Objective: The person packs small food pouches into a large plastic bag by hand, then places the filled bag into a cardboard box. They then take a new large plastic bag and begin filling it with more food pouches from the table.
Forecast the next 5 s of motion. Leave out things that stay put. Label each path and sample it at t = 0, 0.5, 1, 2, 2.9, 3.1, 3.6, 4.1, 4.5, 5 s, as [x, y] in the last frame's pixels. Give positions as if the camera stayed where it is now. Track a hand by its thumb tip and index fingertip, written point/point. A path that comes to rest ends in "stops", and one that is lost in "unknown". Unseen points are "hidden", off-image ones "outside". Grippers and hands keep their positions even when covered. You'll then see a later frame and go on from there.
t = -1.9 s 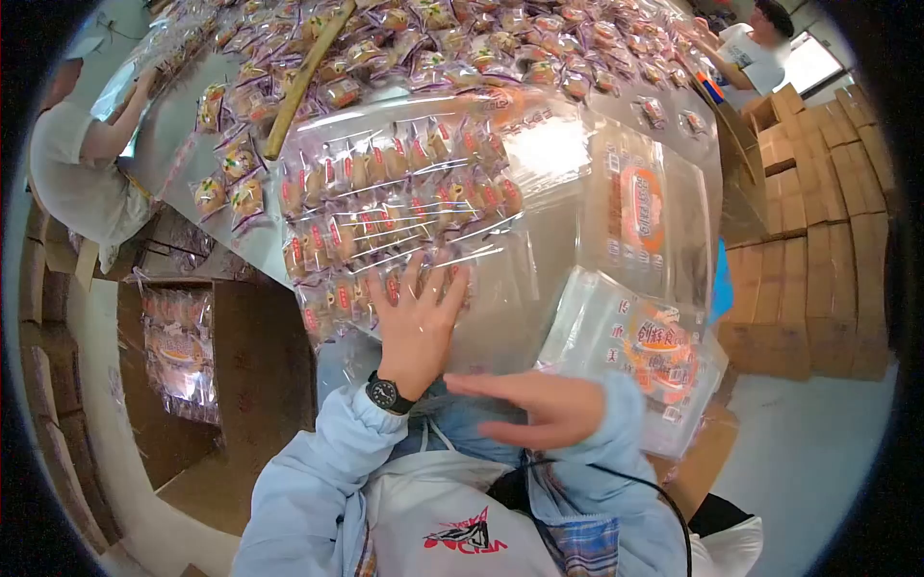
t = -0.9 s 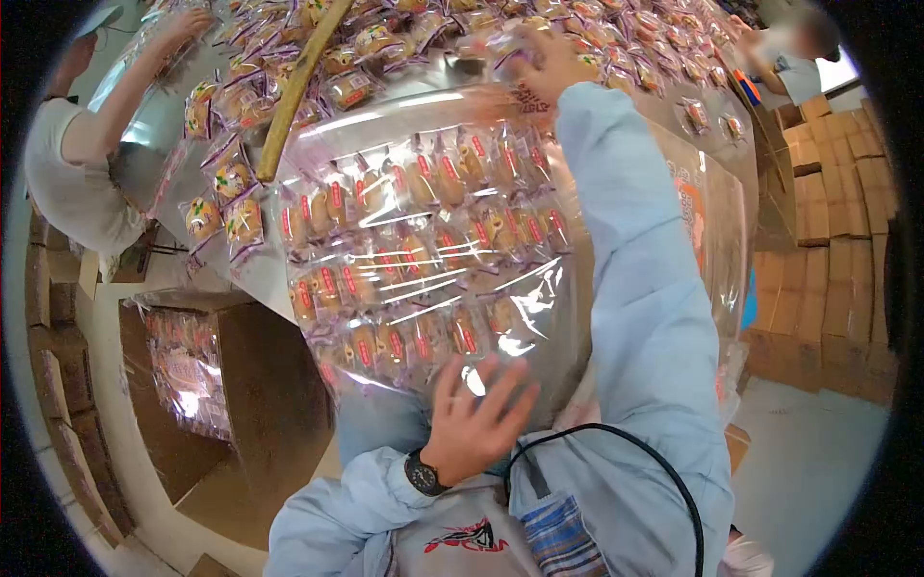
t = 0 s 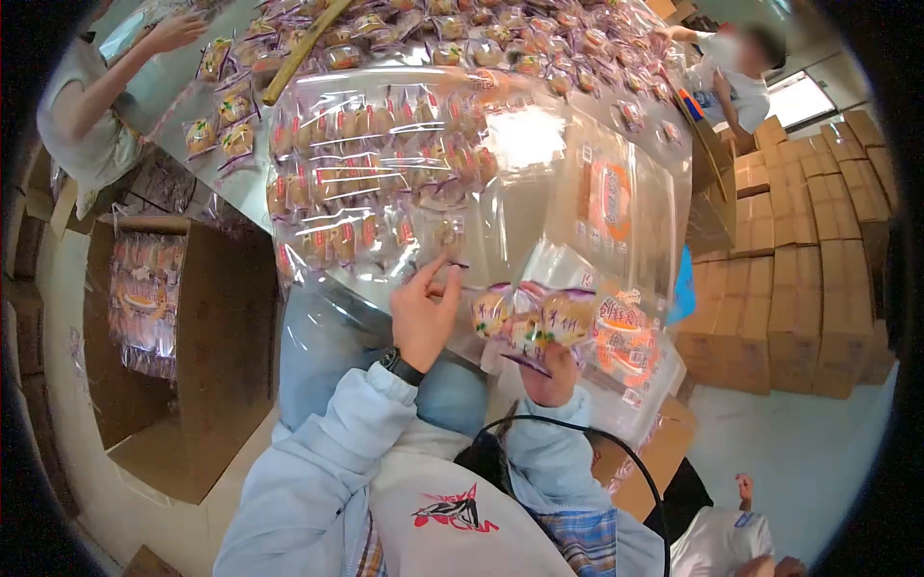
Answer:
bunch of purple-edged food pouches: [531, 317] [525, 327] [474, 314] [473, 293] [464, 279] [471, 279] [481, 282] [488, 283] [499, 286] [534, 287]
left hand: [457, 274]/[441, 259] [452, 265]/[437, 266] [434, 273]/[428, 274] [432, 282]/[393, 257] [433, 244]/[419, 219] [442, 255]/[435, 225] [436, 271]/[449, 236] [445, 297]/[449, 274] [453, 270]/[435, 253] [453, 247]/[459, 249]
right hand: [552, 347]/[537, 303] [522, 357]/[535, 306] [456, 331]/[492, 301] [449, 306]/[484, 286] [451, 294]/[471, 258] [460, 291]/[481, 257] [464, 290]/[490, 256] [478, 293]/[491, 259] [501, 300]/[516, 273] [557, 305]/[558, 268]

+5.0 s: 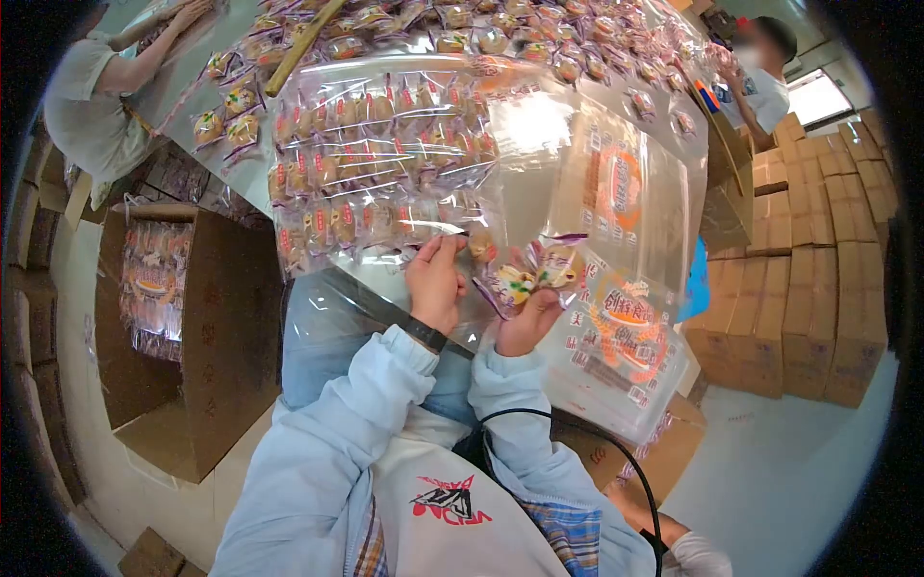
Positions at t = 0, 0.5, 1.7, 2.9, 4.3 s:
bunch of purple-edged food pouches: [531, 274] [528, 297] [558, 234] hidden hidden
purple-edged food pouch: hidden [485, 272] [435, 289] stops
left hand: [450, 232]/[457, 235] [465, 255]/[458, 257] [434, 239]/[471, 218] [425, 241]/[444, 226] [410, 241]/[427, 213]
right hand: [553, 292]/[558, 255] [559, 309]/[537, 281] [559, 236]/[563, 225] [464, 241]/[479, 217] [526, 278]/[515, 242]

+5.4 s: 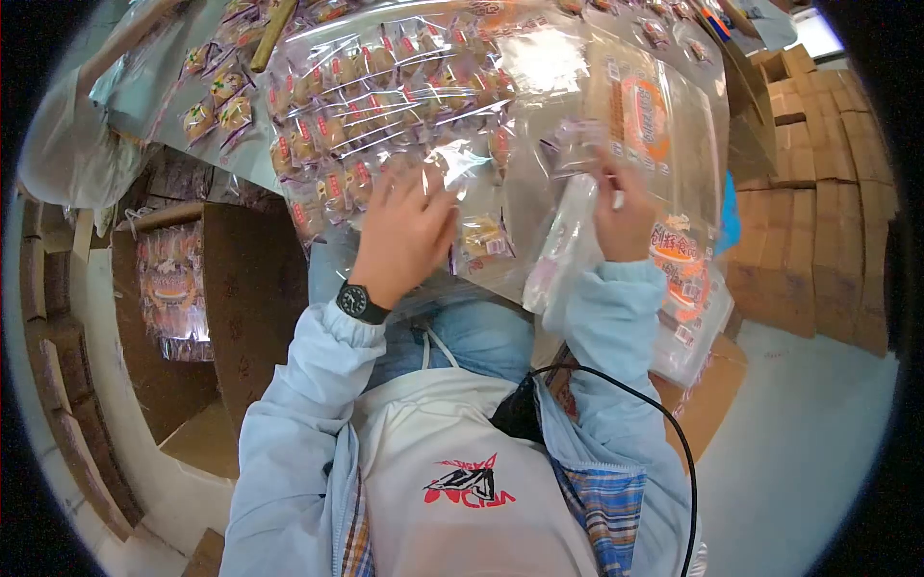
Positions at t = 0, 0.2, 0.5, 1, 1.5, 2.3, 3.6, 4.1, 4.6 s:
purple-edged food pouch: [575, 153] [552, 190] [502, 219] [503, 201] [476, 184] [476, 188] hidden hidden hidden
left hand: [446, 217]/[454, 185] [453, 227]/[463, 195] [441, 198]/[466, 154] [434, 196]/[449, 163] [435, 197]/[448, 164] [471, 212]/[480, 155] [475, 177]/[496, 128] [439, 191]/[466, 157] [424, 209]/[442, 170]
right hand: [597, 173]/[600, 151] [587, 210]/[587, 188] [531, 243]/[531, 221] [501, 236]/[513, 202] [486, 215]/[496, 180] [492, 204]/[481, 162] [504, 185]/[512, 148] [482, 175]/[487, 141] [462, 192]/[455, 163]

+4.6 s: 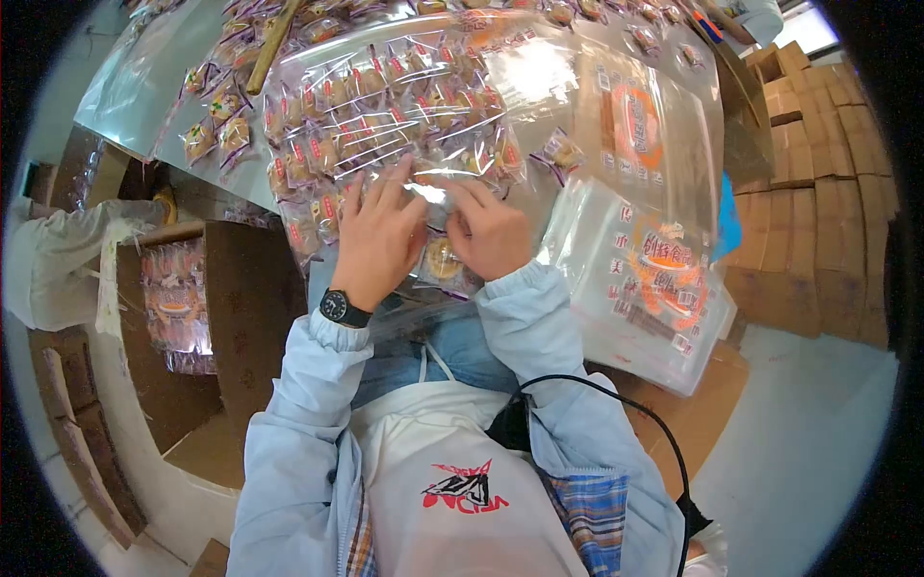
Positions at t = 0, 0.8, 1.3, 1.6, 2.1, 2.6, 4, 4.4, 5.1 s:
purple-edged food pouch: [443, 261] [443, 261] [443, 261] [443, 261] [443, 261] [427, 260] [416, 195] hidden hidden
left hand: [415, 227]/[430, 189] [429, 226]/[431, 180] [410, 260]/[418, 236] [386, 247]/[381, 217] [389, 231]/[397, 201] [400, 221]/[413, 185] [407, 231]/[407, 189] [417, 215]/[413, 190] [418, 227]/[421, 213]
right hand: [451, 210]/[443, 182] [465, 194]/[456, 167] [465, 218]/[481, 187] [428, 219]/[440, 181] [424, 227]/[412, 189] [431, 264]/[457, 227] [450, 208]/[434, 181] [464, 209]/[494, 178] [474, 192]/[479, 176]

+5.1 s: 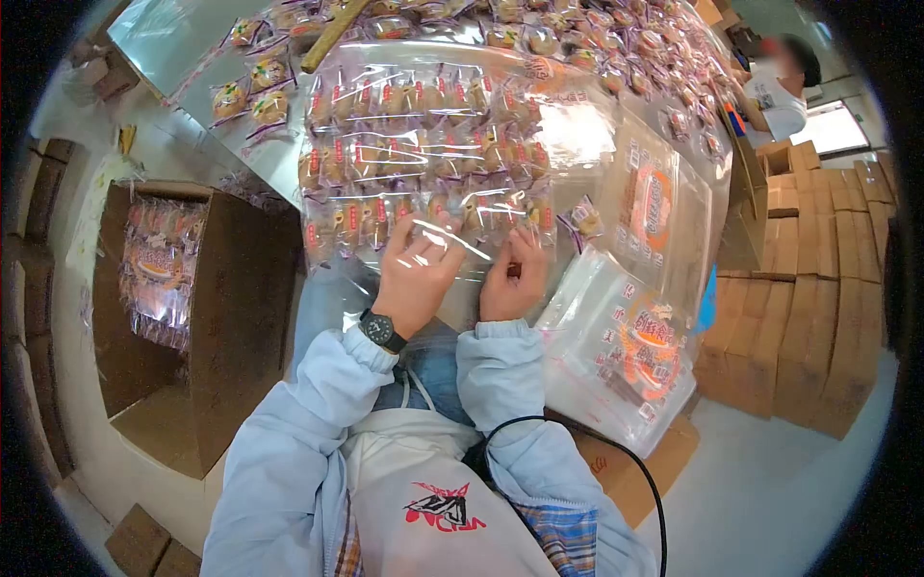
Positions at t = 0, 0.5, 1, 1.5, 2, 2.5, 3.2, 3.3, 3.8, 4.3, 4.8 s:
purple-edged food pouch: [583, 219] [583, 219] [583, 219] [578, 222] [534, 305] [453, 287] [424, 270] [422, 271] [441, 247] [435, 225] hidden
left hand: [444, 263]/[451, 251] [402, 314]/[414, 291] [435, 285]/[428, 251] [420, 295]/[420, 257] [407, 274]/[414, 238] [409, 267]/[410, 228] [392, 258]/[397, 239] [391, 257]/[398, 241] [393, 254]/[396, 239] [422, 261]/[429, 218] [431, 246]/[440, 217]
right hand: [504, 242]/[515, 229] [487, 265]/[508, 245] [451, 268]/[463, 252] [577, 236]/[594, 200] [544, 314]/[559, 267] [447, 304]/[475, 292] [414, 290]/[424, 275] [419, 291]/[422, 280] [435, 261]/[432, 248] [449, 260]/[438, 226] [468, 232]/[470, 212]

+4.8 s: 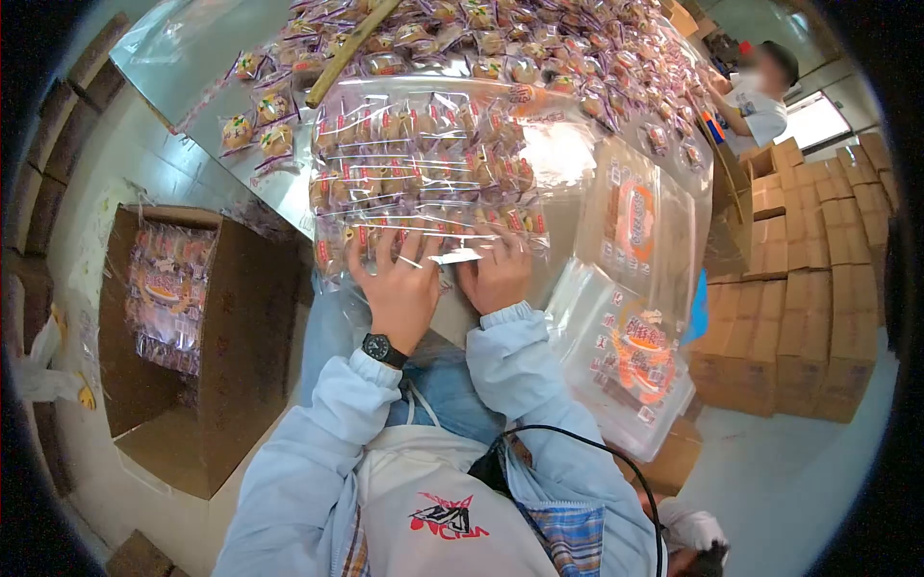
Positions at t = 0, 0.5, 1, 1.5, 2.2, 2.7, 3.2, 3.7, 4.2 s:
left hand: [430, 266]/[438, 238] [426, 263]/[439, 221] [433, 264]/[435, 222] [431, 265]/[433, 224] [404, 295]/[400, 253] [405, 290]/[402, 241] [410, 293]/[409, 249] stops
right hand: [463, 252]/[464, 233] [466, 249]/[470, 231] [465, 274]/[461, 248] [463, 260]/[474, 224] [443, 285]/[436, 255] [438, 284]/[429, 250] [439, 284]/[431, 250] [440, 283]/[431, 251] [445, 282]/[441, 245]

